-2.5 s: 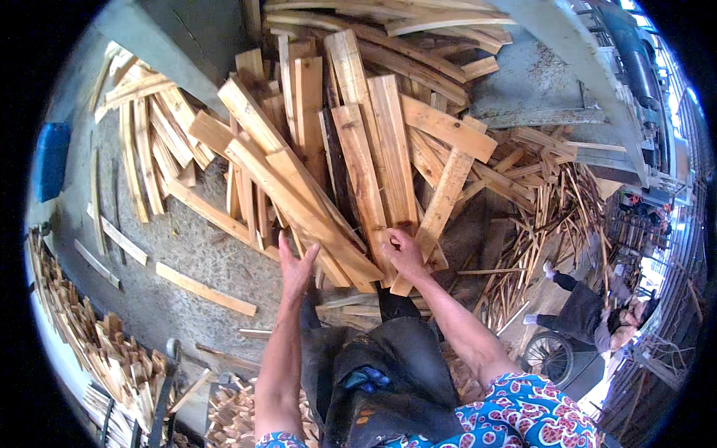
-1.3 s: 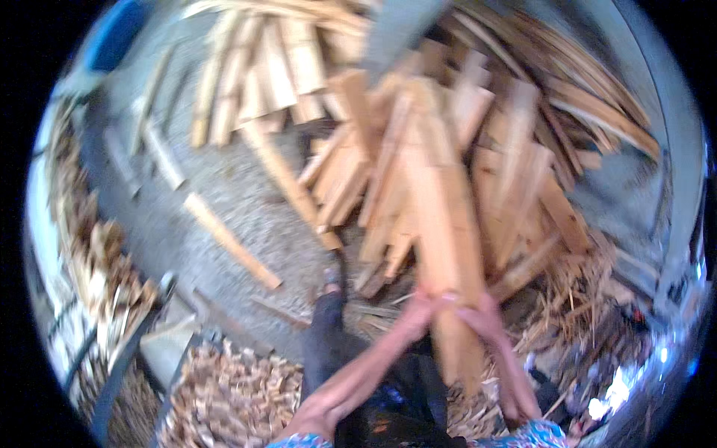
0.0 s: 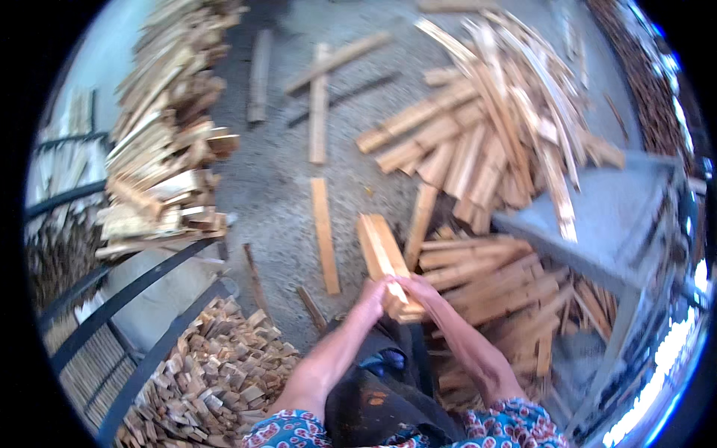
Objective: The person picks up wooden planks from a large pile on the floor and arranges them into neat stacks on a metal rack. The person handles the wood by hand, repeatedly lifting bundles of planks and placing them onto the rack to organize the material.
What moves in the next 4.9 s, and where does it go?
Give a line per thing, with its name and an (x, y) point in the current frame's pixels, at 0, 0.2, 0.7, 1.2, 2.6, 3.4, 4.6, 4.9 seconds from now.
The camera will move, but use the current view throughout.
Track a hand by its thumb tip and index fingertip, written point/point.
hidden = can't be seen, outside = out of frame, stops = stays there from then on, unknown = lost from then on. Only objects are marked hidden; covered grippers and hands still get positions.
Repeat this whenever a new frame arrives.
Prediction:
bundle of wooden planks: (387, 265) (389, 261) (156, 129) (127, 169) stops
bundle of knotty wooden planks: hidden hidden hidden hidden (497, 265) (495, 261) (429, 288) (311, 194)
left hand: (392, 276)/(393, 277) (400, 283)/(396, 278) (192, 171)/(196, 159) (171, 181)/(151, 176) (459, 280)/(450, 281) (453, 276)/(453, 271) unknown
right hand: (393, 277)/(390, 277) (404, 285)/(403, 277) (198, 166)/(203, 116) (224, 188)/(231, 174) (443, 305)/(461, 313) (453, 303)/(457, 308) (386, 335)/(421, 312) (312, 275)/(348, 224)

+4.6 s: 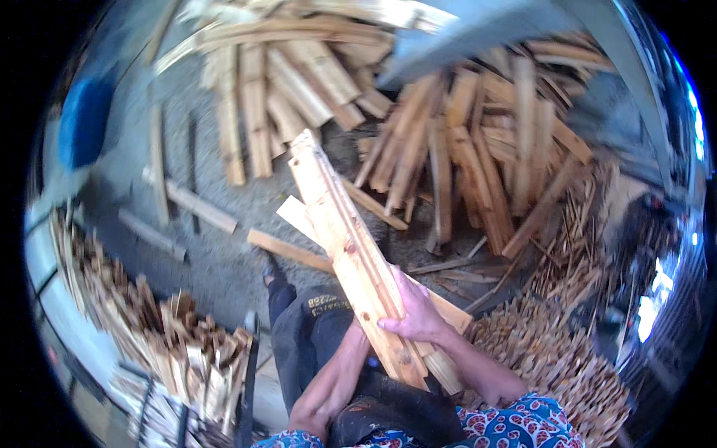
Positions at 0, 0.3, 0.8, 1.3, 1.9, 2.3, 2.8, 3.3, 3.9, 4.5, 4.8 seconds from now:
bundle of knotty wooden planks: (358, 263) (255, 286) (182, 347) (180, 342) (174, 339) (184, 349) (183, 354) hidden hidden hidden hidden
bundle of long wooden planks: (406, 140) (406, 140) (406, 140) (406, 140) (406, 140) (406, 140) (406, 140) (406, 140) (406, 140) (406, 140) (398, 126)
right hand: (379, 326)/(393, 269) (271, 361)/(250, 303) (151, 380)/(144, 366) (227, 260)/(234, 250) (147, 299)/(152, 283) (157, 322)/(156, 300) (201, 282)/(206, 276) (412, 249)/(411, 244) (425, 221)/(449, 205) (427, 247)/(435, 233) (395, 176)/(415, 168)

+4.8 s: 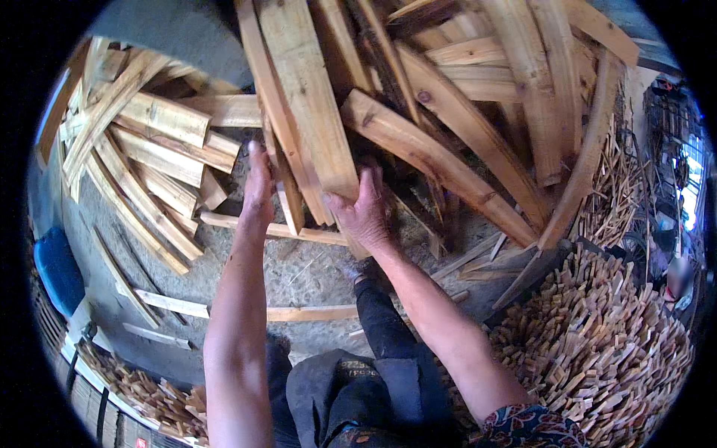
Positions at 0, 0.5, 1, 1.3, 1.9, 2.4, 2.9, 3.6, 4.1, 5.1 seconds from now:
bundle of long wooden planks: (297, 118) (338, 186) (303, 416) (169, 430) outside hidden hidden hidden outside hidden
orange-tan wooden plank: (308, 314) (308, 314) (308, 314) (308, 314) (308, 314) (308, 314) (308, 314) (266, 312) (195, 406) hidden
pair of pale wooden planks: hidden hidden hidden hidden hidden (287, 200) (287, 200) (277, 313) (148, 387) hidden
left hand: (253, 143)/(281, 147) (313, 206)/(326, 194) outside/(333, 403) outside/(205, 426) (209, 437)/(211, 441) (208, 394)/(201, 381) (291, 309)/(294, 318) (280, 323)/(271, 311) (192, 410)/(188, 387) (195, 415)/(189, 411)
right hand: (332, 193)/(359, 166) (372, 241)/(376, 215) outside/(385, 414) outside/(209, 431) outside/(183, 447) (334, 337)/(343, 318) (357, 226)/(377, 201) (399, 380)/(408, 349) outside/(194, 441) (229, 355)/(223, 337)

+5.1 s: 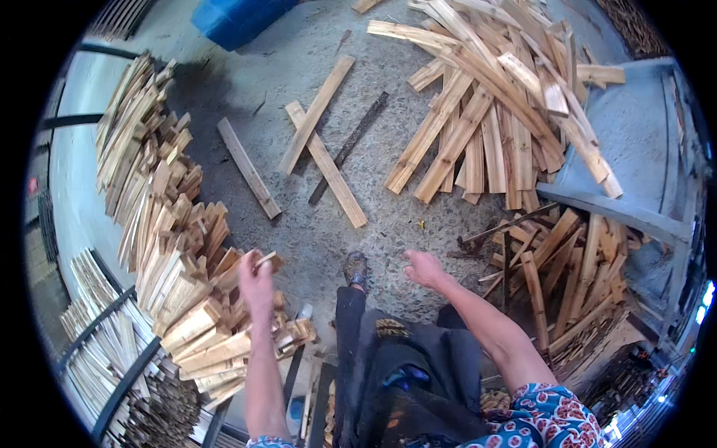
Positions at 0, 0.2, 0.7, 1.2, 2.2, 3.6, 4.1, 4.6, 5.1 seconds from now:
tan wooden plank: (317, 114) (317, 114) (302, 136) (278, 147) (305, 189) hidden hidden hidden hidden
pale wooden plank: (326, 165) (326, 165) (328, 163) (326, 163) (305, 172) hidden hidden hidden hidden
grey wooden plank: (249, 168) (249, 168) (249, 168) (249, 168) (283, 177) hidden hidden hidden hidden
left hand: (253, 273)/(242, 262) (291, 224)/(276, 215) (297, 169)/(284, 157) (275, 203)/(252, 194) (339, 215)/(338, 215) (264, 349)/(265, 346) (361, 295)/(347, 271) (519, 310)/(512, 302) (521, 282)/(519, 290)
right hand: (402, 269)/(403, 255) (379, 253)/(384, 228) (355, 221)/(353, 198) (364, 218)/(356, 198) (351, 210)/(346, 190) (268, 348)/(252, 332) (498, 317)/(498, 309) (541, 336)/(543, 337) (551, 319)/(555, 325)

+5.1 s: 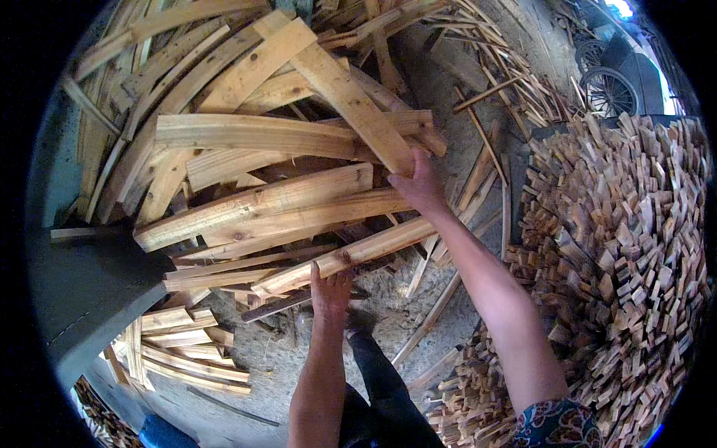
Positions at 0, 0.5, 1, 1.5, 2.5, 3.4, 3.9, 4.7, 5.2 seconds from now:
thick bundle of wooden planks: (342, 258) (280, 260) (271, 240) (273, 222) (245, 225) (264, 262) (358, 374) (345, 383) outside
left hand: (311, 264)/(325, 268) (280, 265)/(287, 255) (239, 251)/(267, 227) (233, 262)/(270, 235) (237, 251)/(260, 221) (249, 283)/(268, 259) (351, 386)/(369, 367) (358, 394)/(354, 382) outside
right hand: (387, 179)/(408, 149) (466, 298)/(473, 272) (414, 265)/(410, 223) (289, 207)/(286, 166) (274, 203)/(263, 171) (292, 275)/(288, 242) (396, 404)/(379, 366) (341, 389)/(348, 364) outside

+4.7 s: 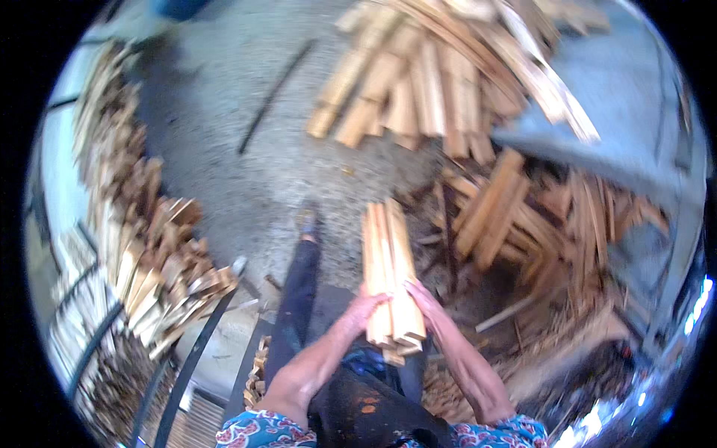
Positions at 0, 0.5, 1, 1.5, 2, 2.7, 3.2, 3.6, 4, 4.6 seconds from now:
thick bundle of wooden planks: (390, 278) (253, 200) (139, 284) (146, 278) (155, 283) stops
thin pale wooden plank: hidden hidden hidden hidden (200, 322) hidden hidden (196, 363) (164, 381) (163, 337)
left hand: (392, 296)/(381, 282) (260, 269)/(251, 233) (137, 296)/(140, 308) (155, 287)/(152, 294) (252, 342)/(251, 339) (221, 319)/(220, 320) (221, 312)/(221, 309) (216, 355)/(221, 355) (165, 394)/(172, 388) (158, 337)/(166, 332)
right hand: (403, 283)/(404, 278) (237, 261)/(265, 201) (120, 288)/(116, 261) (388, 192)/(389, 189) (228, 251)/(229, 240) (148, 295)/(129, 291) (142, 291)/(124, 284) (146, 284)/(130, 285) stops

